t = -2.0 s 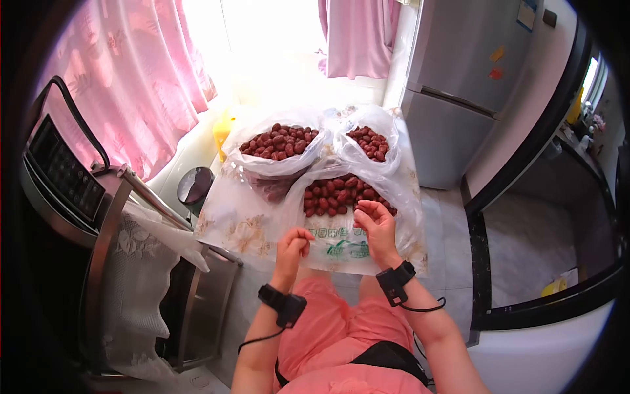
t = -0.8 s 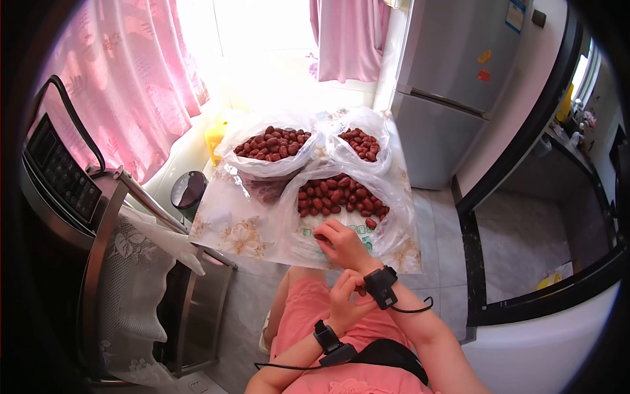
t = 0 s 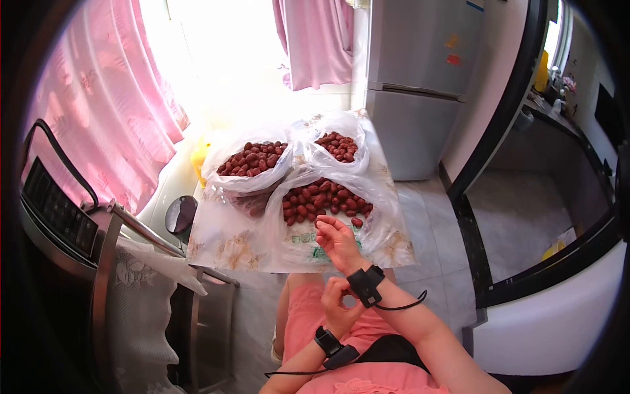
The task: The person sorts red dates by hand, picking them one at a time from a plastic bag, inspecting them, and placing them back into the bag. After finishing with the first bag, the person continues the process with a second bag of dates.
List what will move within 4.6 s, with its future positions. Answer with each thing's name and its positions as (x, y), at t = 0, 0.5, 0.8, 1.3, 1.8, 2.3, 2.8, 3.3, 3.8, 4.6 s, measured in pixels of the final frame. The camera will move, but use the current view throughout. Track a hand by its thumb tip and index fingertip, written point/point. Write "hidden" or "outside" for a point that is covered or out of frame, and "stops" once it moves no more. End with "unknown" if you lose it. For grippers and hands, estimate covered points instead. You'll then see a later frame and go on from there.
small handful of red dates: (328, 227) (328, 226) (327, 228) (324, 232) (320, 289) (314, 326) (321, 324) hidden hidden (314, 329)
small handful of red dates: hidden hidden hidden hidden (288, 264) (294, 265) (307, 274) (322, 285) (372, 328) (358, 319)
left hand: (367, 295)/(355, 284) (368, 294)/(361, 284) (362, 294)/(359, 287) (356, 291)/(355, 286) (282, 245)/(282, 245) (303, 254)/(302, 254) (303, 255)/(301, 259) (337, 280)/(335, 275) (392, 337)/(396, 332) (368, 296)/(371, 297)
right hand: (321, 223)/(319, 215) (315, 220)/(316, 213) (322, 216)/(322, 211) (308, 228)/(308, 220) (308, 297)/(302, 292) (305, 345)/(292, 339) (313, 343)/(301, 338) (329, 314)/(319, 308) (301, 320)/(297, 312) (294, 326)/(292, 321)

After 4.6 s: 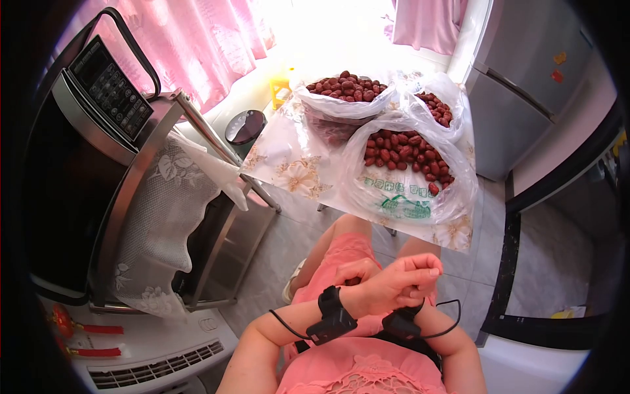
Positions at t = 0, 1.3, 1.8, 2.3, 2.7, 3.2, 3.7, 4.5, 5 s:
small handful of red dates: (352, 282) (357, 295) (354, 287) (354, 292) (356, 284) (354, 288) (377, 256) (409, 203) (422, 208)
small handful of red dates: (413, 289) (379, 231) (364, 215) (369, 223) (363, 213) (354, 199) (382, 255) (398, 285) (390, 282)
left hand: (434, 268)/(436, 270) (398, 232)/(396, 231) (381, 209)/(377, 208) (384, 219)/(381, 217) (373, 200)/(375, 201) (371, 189)/(369, 189) (399, 250)/(399, 246) (410, 299)/(425, 278) (399, 288)/(408, 281)
right hand: (334, 271)/(334, 266) (342, 311)/(331, 306) (336, 302)/(319, 284) (340, 307)/(323, 299) (339, 300)/(332, 291) (339, 302)/(329, 292) (408, 200)/(410, 198) (395, 194)/(395, 191) (421, 186)/(421, 185)

